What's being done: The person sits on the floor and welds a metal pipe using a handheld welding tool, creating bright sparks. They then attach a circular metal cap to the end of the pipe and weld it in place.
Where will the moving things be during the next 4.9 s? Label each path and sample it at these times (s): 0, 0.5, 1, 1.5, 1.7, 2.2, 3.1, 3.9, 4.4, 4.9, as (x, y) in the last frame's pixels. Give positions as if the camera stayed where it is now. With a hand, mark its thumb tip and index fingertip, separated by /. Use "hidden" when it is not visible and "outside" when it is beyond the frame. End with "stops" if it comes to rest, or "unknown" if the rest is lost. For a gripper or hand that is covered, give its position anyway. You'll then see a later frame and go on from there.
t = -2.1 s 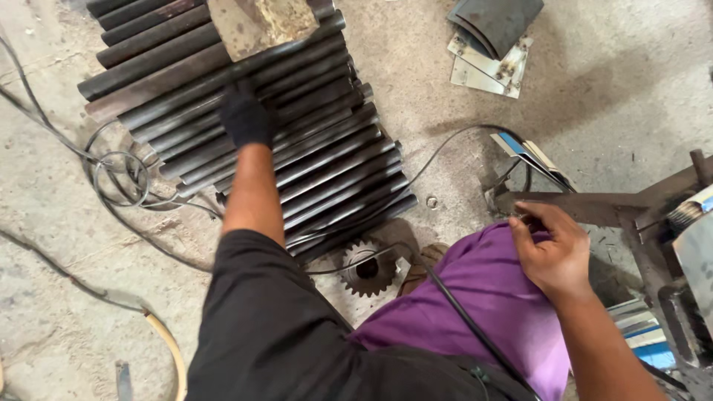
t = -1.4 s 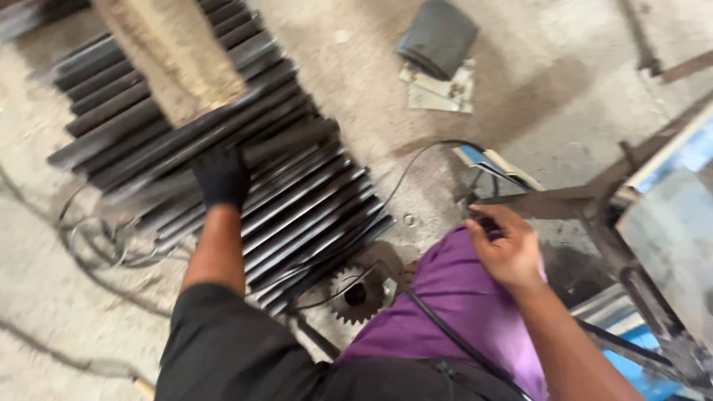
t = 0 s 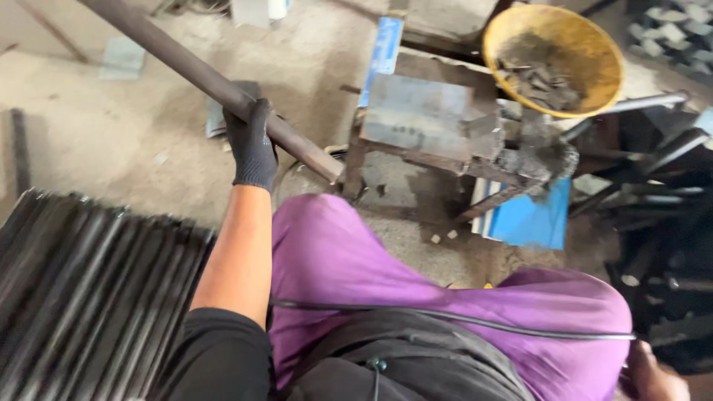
long steel pipe: (206, 78) (331, 69) (334, 88) (358, 98) (370, 102) (377, 107) (382, 108) (390, 112) (364, 94) (361, 64)
welding electrode holder with cable: hidden hidden outside (513, 201) (474, 199) (493, 204) (516, 208) (503, 208) (512, 195) (557, 210)
left hand: (265, 106)/(243, 91) (382, 111)/(375, 95) (386, 129)/(379, 112) (385, 131)/(382, 114) (393, 135)/(391, 116) (390, 130)/(388, 114) (397, 138)/(394, 119) (400, 142)/(396, 122) (391, 127)/(384, 108) (404, 111)/(388, 91)
right hand: (642, 334)/(623, 340) (617, 354)/(600, 346) outside (520, 216)/(491, 198) (482, 205)/(453, 205) (500, 217)/(468, 206) (533, 217)/(496, 195) (532, 231)/(477, 194) (502, 214)/(508, 195) (526, 230)/(568, 203)

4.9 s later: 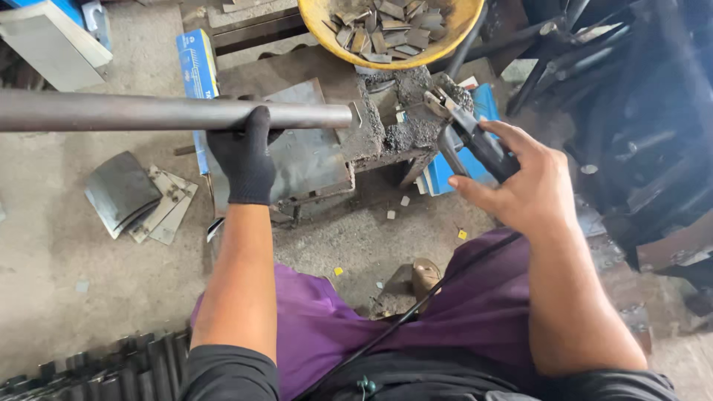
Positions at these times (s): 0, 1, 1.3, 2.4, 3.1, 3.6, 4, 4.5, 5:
long steel pipe: (156, 114) (175, 100) (176, 101) (173, 97) (178, 96) (180, 98) stops
welding electrode holder with cable: (477, 139) (435, 142) (435, 142) (417, 150) (415, 153) (418, 151) (416, 152) (413, 152) (420, 150)
left hand: (263, 114)/(234, 100) (292, 114)/(266, 101) (293, 114)/(268, 101) (294, 114)/(266, 99) (294, 108)/(269, 95) (294, 112)/(268, 99) (294, 109)/(274, 100) (296, 107)/(276, 97) (294, 109)/(270, 97)
right hand: (454, 183)/(486, 122) (415, 186)/(452, 132) (414, 186)/(451, 133) (401, 195)/(431, 142) (399, 193)/(427, 140) (402, 193)/(431, 138) (399, 194)/(428, 142) (397, 196)/(415, 136) (403, 193)/(431, 135)

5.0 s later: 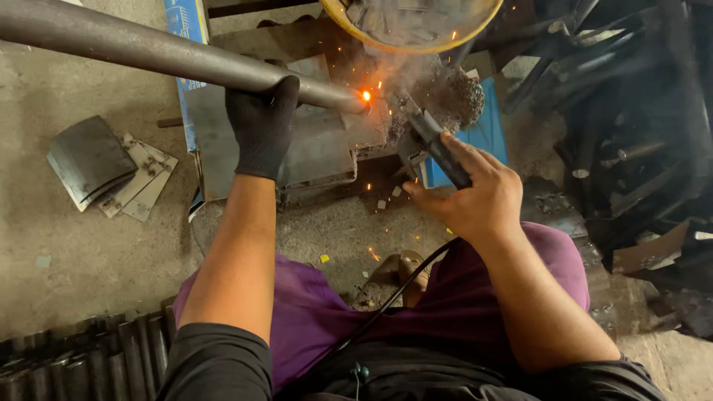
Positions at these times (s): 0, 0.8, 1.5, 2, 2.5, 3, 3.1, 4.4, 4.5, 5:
long steel pipe: (167, 55) (169, 56) (170, 46) (172, 54) (178, 34) (182, 31) (199, 33) (190, 33) (190, 31) (183, 33)
welding electrode holder with cable: (435, 144) (436, 134) (432, 139) (489, 122) (437, 183) (414, 190) (411, 184) (410, 177) (410, 176) (425, 171)
left hand: (295, 83)/(268, 66) (295, 85)/(268, 68) (296, 77)/(270, 63) (298, 85)/(269, 66) (263, 58)/(220, 36) (285, 61)/(242, 35) (288, 59)/(240, 33) (285, 61)/(241, 33) (284, 61)/(241, 33) (277, 62)/(238, 34)
right hand: (412, 186)/(448, 129) (414, 182)/(452, 128) (418, 183)/(450, 132) (497, 145)/(487, 105) (450, 211)/(456, 177) (427, 217)/(430, 186) (423, 210)/(427, 181) (425, 198)/(426, 170) (426, 196)/(426, 170) (438, 188)/(436, 161)

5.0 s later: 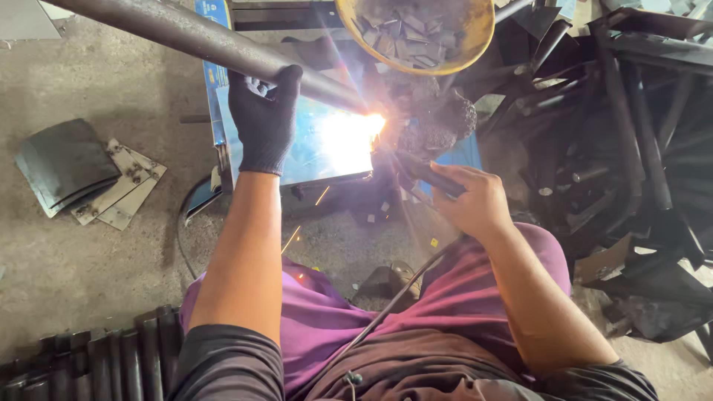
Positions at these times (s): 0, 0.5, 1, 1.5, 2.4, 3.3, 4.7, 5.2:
long steel pipe: (214, 42) (205, 48) (188, 55) (123, 56) (244, 28) (159, 64) (146, 58) (145, 51)
welding electrode holder with cable: (423, 173) (424, 170) (463, 145) (453, 142) (384, 146) (360, 153) (360, 159) (357, 160)
curved steel plate with bracket: (303, 131) (303, 131) (303, 131) (303, 131) (347, 46) (316, 66) (310, 58) (312, 48)
left hand: (297, 73)/(261, 47) (290, 78)/(252, 56) (271, 78)/(236, 60) (189, 36)/(158, 39) (307, 53)/(291, 44) (236, 68)/(212, 56) (230, 57)/(199, 49) (233, 55)/(201, 45)
right hand: (435, 187)/(433, 163) (437, 189)/(438, 165) (480, 173)/(480, 142) (474, 139)/(446, 145) (372, 184)/(395, 138) (354, 190)/(376, 141) (350, 194)/(374, 147) (347, 192)/(371, 148)

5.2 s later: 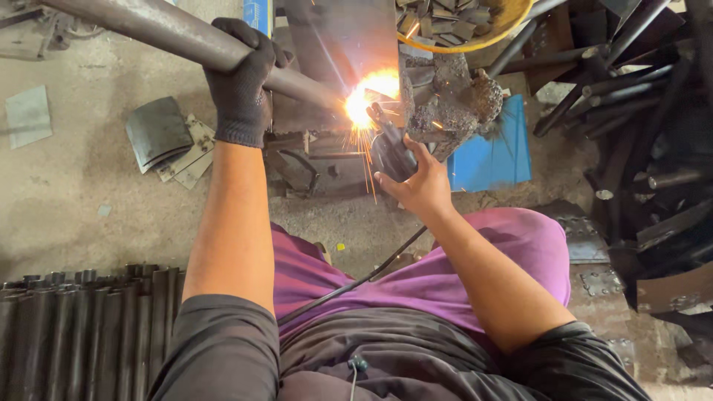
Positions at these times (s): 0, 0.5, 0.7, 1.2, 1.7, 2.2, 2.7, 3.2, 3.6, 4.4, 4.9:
long steel pipe: (206, 46) (209, 45) (210, 56) (160, 53) (195, 111) (282, 120) (377, 213) (378, 229) (377, 235) (376, 222) (377, 225)
welding electrode holder with cable: (392, 147) (403, 135) (439, 130) (682, 230) hidden hidden hidden hidden hidden hidden hidden
curved steel plate with bracket: (343, 39) (344, 37) (349, 43) (370, 35) (422, 79) (442, 198) (365, 235) (370, 205) (371, 207) (375, 201) (377, 203)
left hand: (272, 48)/(247, 39) (273, 52)/(251, 44) (275, 64)/(253, 50) (192, 36)/(155, 16) (252, 82)/(223, 75) (340, 128)/(327, 110) (385, 214)/(395, 217) (383, 241)/(384, 245) (376, 238)/(383, 229) (391, 259)/(368, 249) (389, 267)/(368, 262)
right hand: (378, 177)/(408, 136) (384, 163)/(417, 125) (435, 150)/(448, 122) outside/(665, 222) (594, 280)/(564, 281) (625, 214)/(636, 209) (481, 179)/(486, 168) (443, 199)/(446, 184) (441, 194)/(444, 179) (453, 203)/(457, 190) (441, 185)/(446, 177)

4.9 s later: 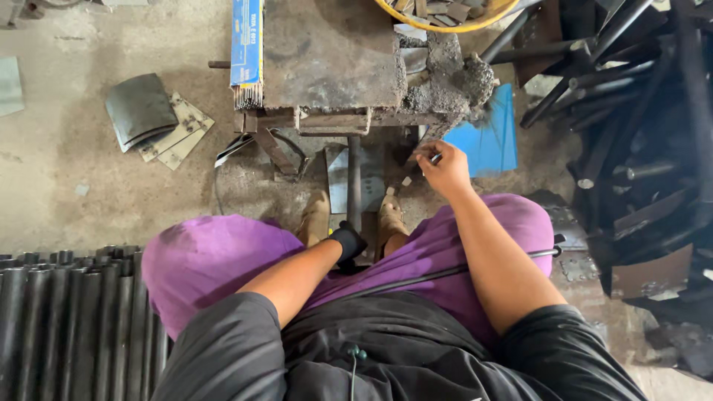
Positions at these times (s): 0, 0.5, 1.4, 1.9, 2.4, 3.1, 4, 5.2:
long steel pipe: (354, 198) (353, 195) (365, 165) (364, 178) (367, 180) (362, 181) stops
curved steel plate with bracket: (355, 178) (351, 175) (347, 161) (355, 164) stops
left hand: (364, 240)/(345, 235) (365, 233)/(350, 233) (390, 177)/(381, 188) (385, 200)/(364, 203) (359, 174)/(325, 143) (374, 247)/(396, 225) (377, 231)/(396, 201) (375, 240)/(397, 233)
right hand: (418, 158)/(422, 151) (430, 160)/(435, 153) (439, 163)/(442, 157) (434, 164)/(439, 157) (429, 167)/(433, 158) (431, 167)/(436, 160) (434, 168)/(439, 159) (444, 170)/(449, 161)

